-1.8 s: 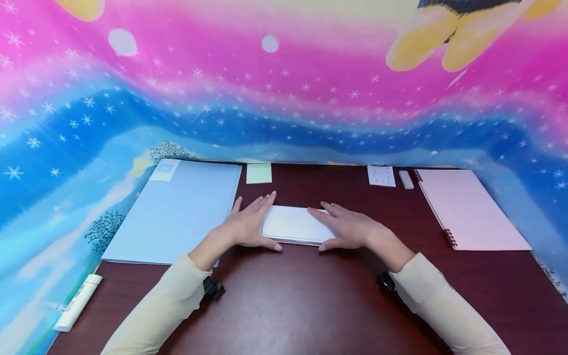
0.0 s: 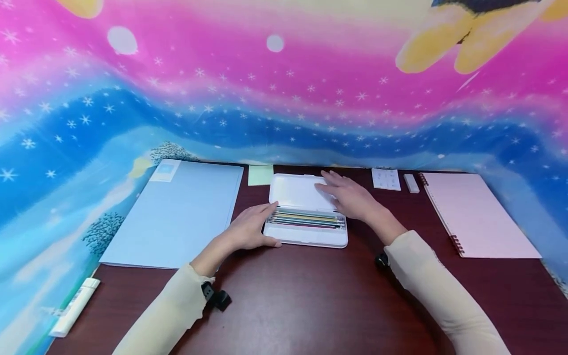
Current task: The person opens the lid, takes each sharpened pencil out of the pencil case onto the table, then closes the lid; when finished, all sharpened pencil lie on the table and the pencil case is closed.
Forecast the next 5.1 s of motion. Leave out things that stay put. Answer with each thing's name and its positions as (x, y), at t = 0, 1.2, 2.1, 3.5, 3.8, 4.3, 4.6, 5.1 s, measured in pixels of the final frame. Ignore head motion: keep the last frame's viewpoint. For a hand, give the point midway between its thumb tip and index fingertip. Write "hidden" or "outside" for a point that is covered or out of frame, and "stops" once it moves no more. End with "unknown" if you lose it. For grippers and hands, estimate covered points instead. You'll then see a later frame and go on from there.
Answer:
yellow pencil: (307, 216) (307, 216) (302, 216) (348, 203) (366, 203) (382, 206) stops
right hand: (319, 192) (322, 212) (319, 220) (363, 203) (379, 203) (395, 206) stops

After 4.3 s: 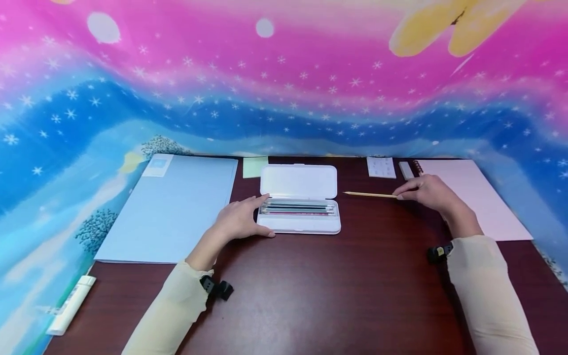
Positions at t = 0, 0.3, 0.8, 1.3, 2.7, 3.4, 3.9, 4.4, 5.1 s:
light blue-green pencil: hidden hidden hidden hidden hidden (296, 206) (296, 207) (321, 201) (355, 196)
right hand: (390, 195) (392, 196) (389, 196) (388, 197) (356, 189) (320, 209) (317, 211) (341, 200) (376, 197)

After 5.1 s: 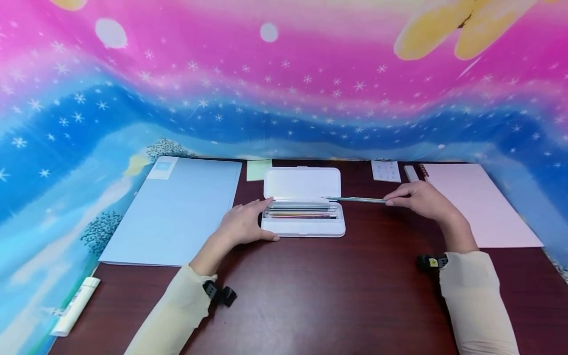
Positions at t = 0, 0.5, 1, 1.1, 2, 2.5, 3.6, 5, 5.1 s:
light blue-green pencil: (359, 199) (390, 203) (385, 205) (385, 204) (381, 199) (376, 201) stops
red pencil: (302, 217) (302, 217) (302, 217) (302, 217) (302, 217) (302, 217) (301, 216) (341, 198) (345, 196)
right hand: (380, 201) (408, 206) (406, 207) (406, 207) (402, 200) (378, 193) (325, 216) (362, 196) (367, 196)

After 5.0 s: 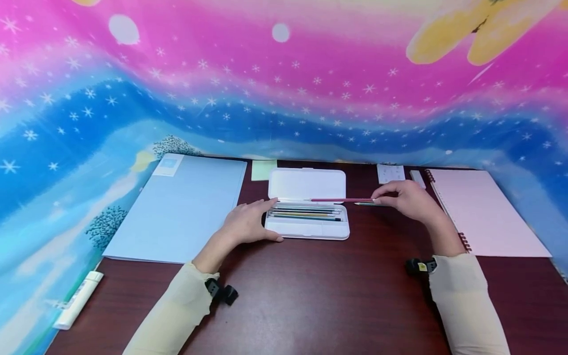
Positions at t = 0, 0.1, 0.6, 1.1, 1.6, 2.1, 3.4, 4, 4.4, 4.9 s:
red pencil: (346, 200) (350, 199) (372, 199) (390, 201) (392, 209) stops
right hand: (368, 199) (373, 199) (394, 200) (413, 203) (414, 208) (413, 209) (387, 198) (340, 208) (328, 216) (327, 219)

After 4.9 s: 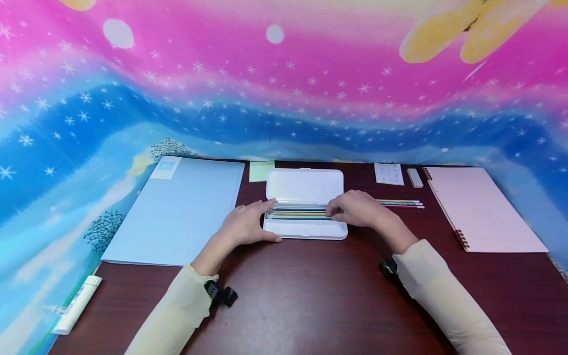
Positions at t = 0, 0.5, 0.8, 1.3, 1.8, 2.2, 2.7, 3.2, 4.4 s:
dark green pencil: (304, 218) (306, 215) (311, 211) (333, 207) (354, 199) (373, 197) (386, 202) (391, 205) (390, 209)
right hand: (325, 218) (326, 216) (333, 209) (358, 202) (379, 197) (397, 197) (407, 202) (412, 206) (411, 209)

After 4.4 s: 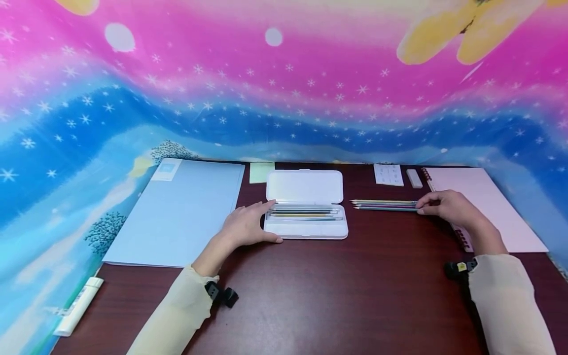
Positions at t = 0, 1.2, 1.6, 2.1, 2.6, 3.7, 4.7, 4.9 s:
light blue-green pencil: (304, 218) (304, 218) (304, 218) (304, 218) (303, 215) (327, 200) (379, 206) (387, 207)
right hand: (410, 209) (358, 199) (342, 205) (330, 213) (327, 217) (351, 202) (402, 206) (411, 208)

